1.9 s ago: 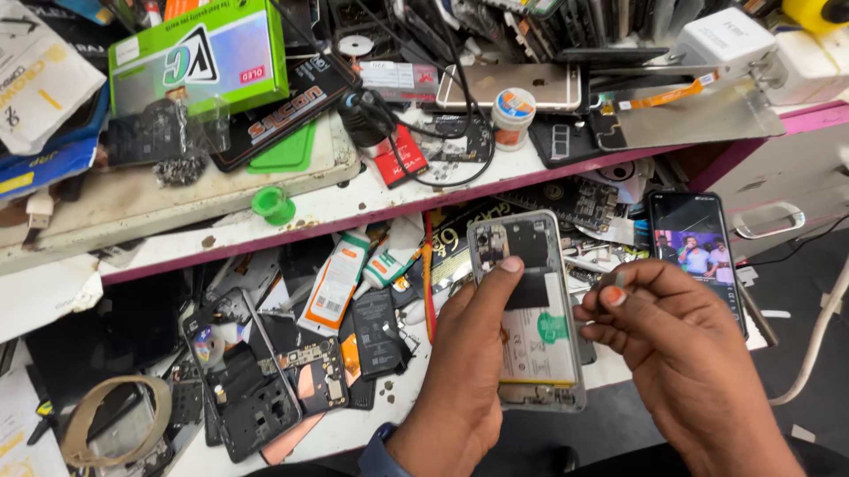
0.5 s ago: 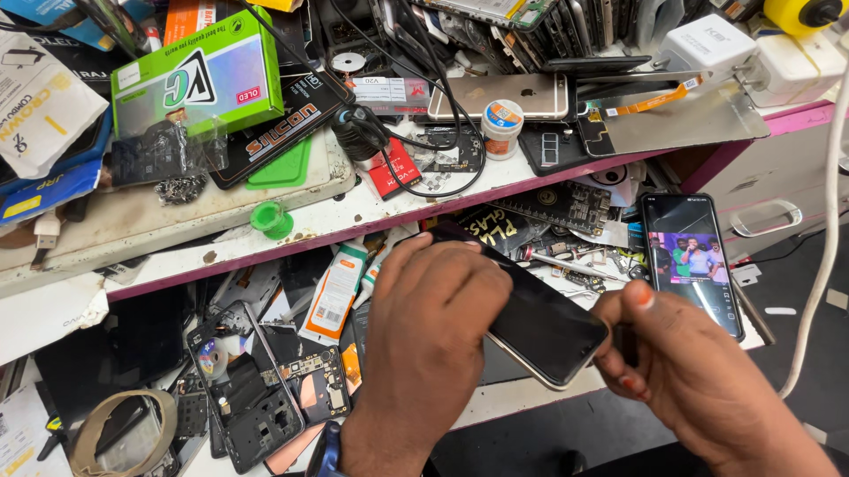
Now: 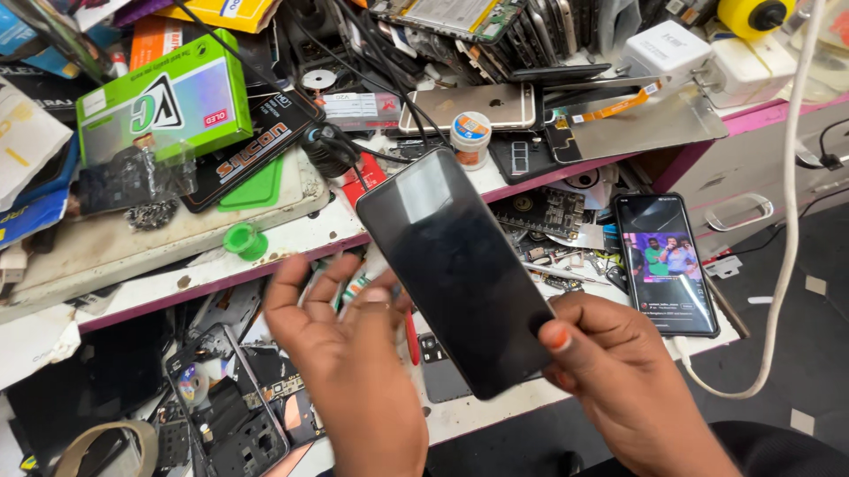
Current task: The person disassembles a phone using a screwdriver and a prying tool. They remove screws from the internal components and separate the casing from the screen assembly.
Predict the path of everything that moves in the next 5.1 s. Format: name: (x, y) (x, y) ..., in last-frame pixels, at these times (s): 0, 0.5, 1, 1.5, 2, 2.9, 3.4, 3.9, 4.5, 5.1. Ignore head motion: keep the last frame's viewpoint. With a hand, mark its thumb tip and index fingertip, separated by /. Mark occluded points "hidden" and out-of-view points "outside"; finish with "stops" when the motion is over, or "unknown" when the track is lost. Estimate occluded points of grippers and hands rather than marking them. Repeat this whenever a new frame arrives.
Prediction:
silver-framed smartphone without back cover: (458, 272) (376, 338) (360, 340) (419, 316) (415, 308) (413, 308) (411, 306) (416, 300) (415, 293) (411, 299)
small thin prying tool: hidden hidden hidden hidden (525, 312) (512, 320) stops
left hand: (376, 288)/(303, 252) (297, 285)/(337, 289) (274, 284)/(331, 284) (382, 264)/(370, 264) (384, 259)/(355, 252) (385, 263)/(341, 260) (388, 264)/(343, 259) (390, 259)/(367, 263) (389, 249)/(377, 253) (385, 257)/(373, 254)
right hand: (549, 325)/(544, 349) (521, 365)/(529, 360) (617, 286)/(611, 252) (546, 307)/(554, 270) (540, 327)/(542, 304) (524, 333)/(522, 316) (519, 335)/(520, 322) (520, 332)/(522, 319) (523, 325)/(527, 311) (523, 331)/(525, 320)

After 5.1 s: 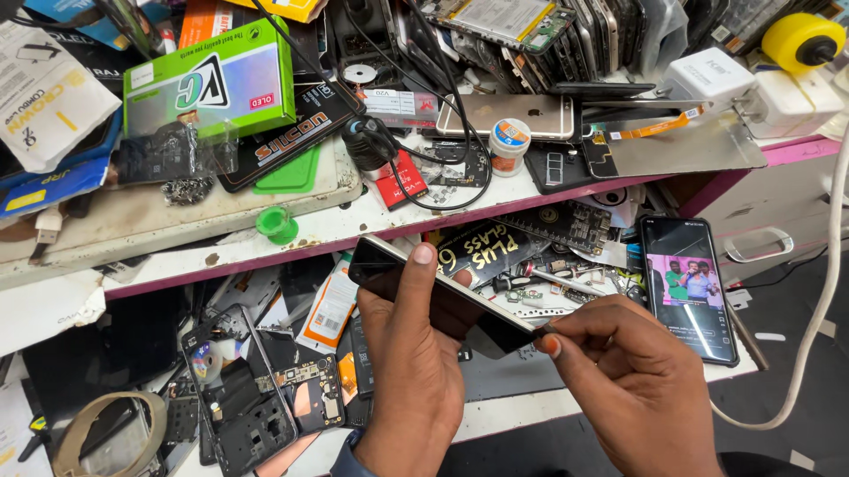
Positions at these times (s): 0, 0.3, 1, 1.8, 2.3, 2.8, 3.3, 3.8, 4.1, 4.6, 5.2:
silver-framed smartphone without back cover: (443, 299) (445, 297) (441, 301) (444, 292) (453, 298) (492, 317) (515, 323) (516, 327) (523, 333) (509, 326) (541, 340)
small thin prying tool: (541, 333) (542, 330) (537, 341) (538, 333) (536, 335) (542, 328) (555, 326) (560, 325) (563, 326) (593, 317) (613, 309)
left hand: (423, 255)/(408, 251) (425, 252)/(405, 243) (437, 260)/(407, 253) (447, 253)/(406, 222) (475, 263)/(430, 249) (510, 279)/(472, 264) (518, 280)/(511, 257) (530, 290)/(511, 273) (563, 306)/(522, 265) (560, 298)/(502, 277) (604, 342)/(548, 294)
right hand: (551, 344)/(554, 333) (554, 344)/(557, 332) (545, 355)/(551, 347) (546, 350)/(546, 333) (539, 351)/(547, 338) (551, 339)/(550, 328) (567, 343)/(574, 321) (564, 341)/(584, 332) (563, 341)/(579, 331) (600, 330)/(615, 313) (627, 322)/(636, 301)

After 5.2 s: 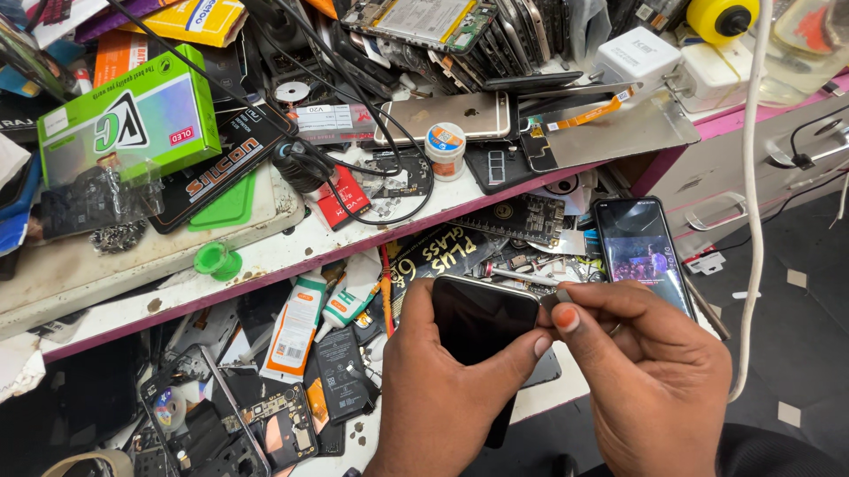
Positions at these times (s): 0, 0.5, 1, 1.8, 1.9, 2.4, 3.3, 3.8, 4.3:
small thin prying tool: (552, 302) (549, 302) (546, 306) (553, 305) (545, 306) (536, 308) (561, 290) (579, 288) (547, 287)
left hand: (540, 338)/(485, 296) (545, 346)/(480, 301) (543, 338)/(470, 312) (540, 353)/(481, 296) (532, 366)/(463, 296) (526, 363)/(458, 295) (527, 359)/(455, 300) (525, 365)/(456, 307) (522, 373)/(458, 289)
right hand: (566, 313)/(572, 291) (563, 312)/(566, 291) (553, 325)/(562, 307) (576, 306)/(566, 287) (568, 311)/(561, 288) (549, 321)/(544, 298) (574, 298)/(575, 290) (592, 288)/(586, 294) (568, 290)/(564, 280)

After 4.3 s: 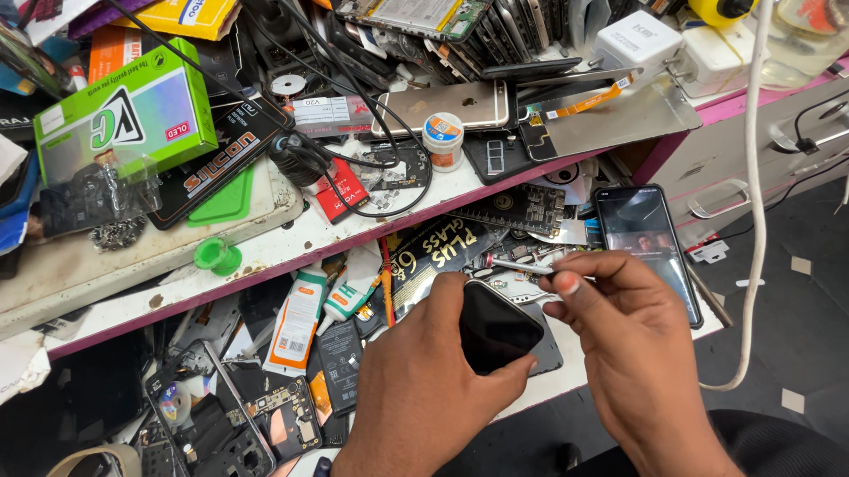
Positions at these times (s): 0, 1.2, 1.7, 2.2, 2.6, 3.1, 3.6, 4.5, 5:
silver-framed smartphone without back cover: (495, 337) (499, 347) (512, 350) (512, 277) (407, 306) (393, 305) (380, 306) (387, 311) (396, 313)
small thin prying tool: (552, 277) hidden hidden hidden (522, 327) (505, 316) (504, 316) stops
left hand: (526, 364)/(460, 281) (526, 367)/(477, 302) (529, 399)/(484, 262) (459, 301)/(397, 277) (393, 287)/(393, 263) (381, 283)/(364, 275) (365, 278)/(353, 257) (378, 282)/(358, 257) (398, 285)/(365, 267)
right hand: (572, 280)/(568, 270) (512, 323)/(519, 307) (512, 320)/(517, 314) (622, 269)/(631, 263) (513, 347)/(531, 333) (506, 327)/(511, 305) (515, 331)/(515, 309) (506, 329)/(510, 317) (506, 333)/(514, 317)

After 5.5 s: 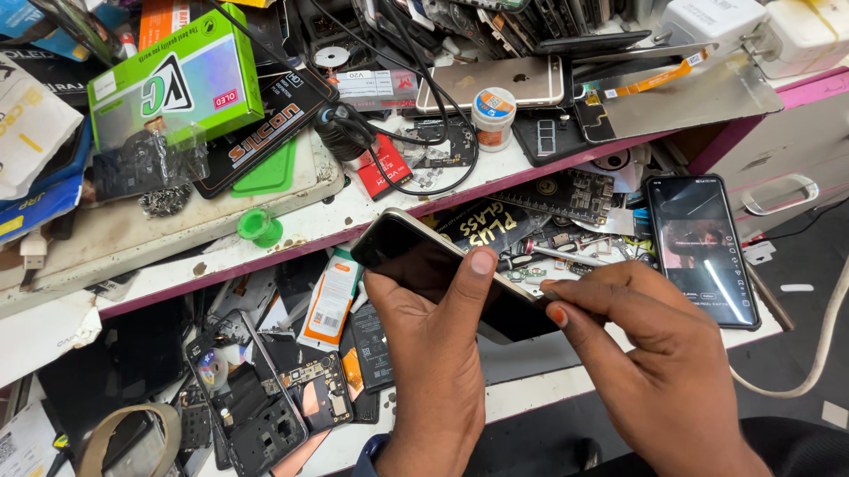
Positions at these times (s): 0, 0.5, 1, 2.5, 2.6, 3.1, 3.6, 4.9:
silver-framed smartphone without back cover: (454, 278) (472, 292) (485, 295) (500, 311) (495, 306) (478, 307) (452, 309) (537, 348)
small thin prying tool: (544, 299) (536, 306) (544, 302) (540, 307) (568, 291) hidden hidden hidden
left hand: (484, 257)/(417, 221) (503, 274)/(426, 232) (450, 263)/(446, 237) (493, 274)/(454, 226) (473, 263)/(452, 222) (421, 256)/(445, 255) (392, 260)/(438, 257) (475, 281)/(564, 273)
right hand: (558, 316)/(554, 287) (542, 323)/(542, 306) (554, 318)/(555, 295) (552, 324)/(556, 300) (577, 305)/(581, 288) (572, 313)/(565, 287) (535, 373)/(512, 343) (566, 307)/(566, 267)

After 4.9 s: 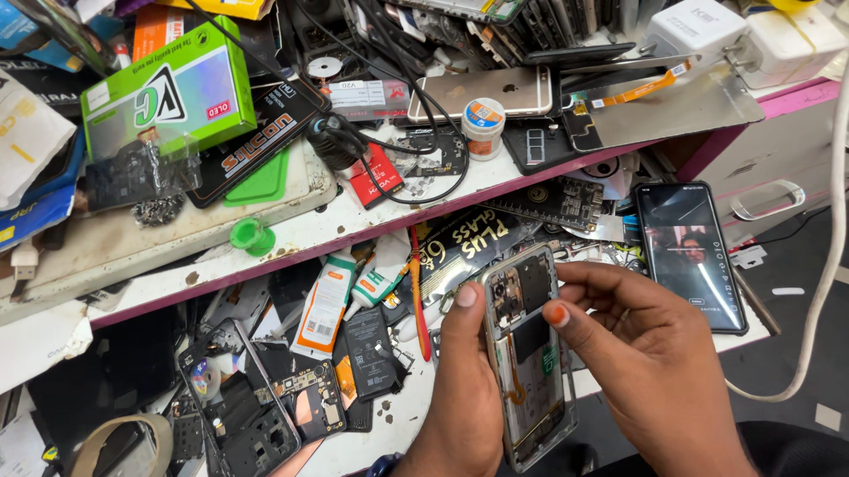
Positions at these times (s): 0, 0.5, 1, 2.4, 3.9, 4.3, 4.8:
silver-framed smartphone without back cover: (528, 355) (546, 366) (558, 382) (485, 357) (508, 351) (512, 347) (514, 346)
small thin prying tool: hidden hidden hidden hidden (586, 284) (580, 302) (577, 303)
left hand: (467, 289)/(553, 281) (492, 289)/(566, 298) (504, 299)/(580, 319) (424, 259)/(497, 280) (495, 270)/(509, 284) (517, 280)/(512, 293) (521, 281)/(512, 283)
right hand: (556, 314)/(556, 275) (562, 305)/(573, 312) (573, 316)/(563, 329) (616, 400)/(629, 345) (585, 306)/(601, 284) (591, 317)/(600, 292) (591, 317)/(597, 297)

